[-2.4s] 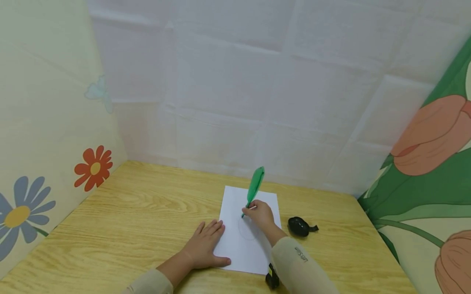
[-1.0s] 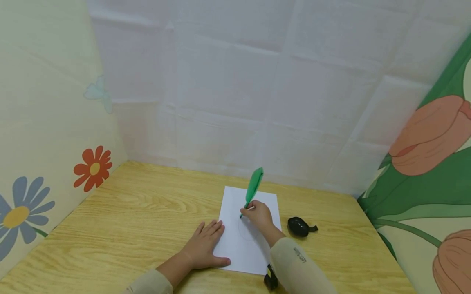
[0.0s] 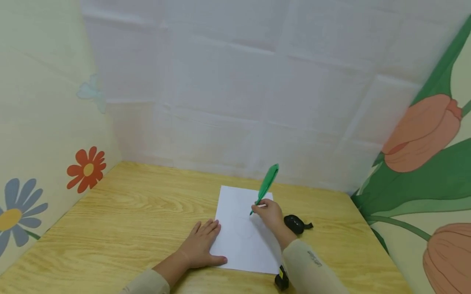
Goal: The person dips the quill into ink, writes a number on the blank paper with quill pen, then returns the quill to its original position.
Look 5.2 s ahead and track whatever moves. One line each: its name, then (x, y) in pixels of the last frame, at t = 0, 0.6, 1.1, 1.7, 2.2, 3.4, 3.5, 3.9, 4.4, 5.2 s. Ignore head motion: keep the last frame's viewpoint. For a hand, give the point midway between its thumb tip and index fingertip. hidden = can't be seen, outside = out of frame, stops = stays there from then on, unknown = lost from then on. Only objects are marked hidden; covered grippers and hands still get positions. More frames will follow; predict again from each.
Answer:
green feather quill pen: (265, 187) (282, 188) (293, 191) (307, 196) (308, 206) (310, 239) (310, 241) (310, 244) (313, 251) (316, 256)
right hand: (246, 207) (261, 206) (273, 208) (286, 210) (290, 211) (301, 218) (301, 218) (301, 218) (298, 223) (299, 228)

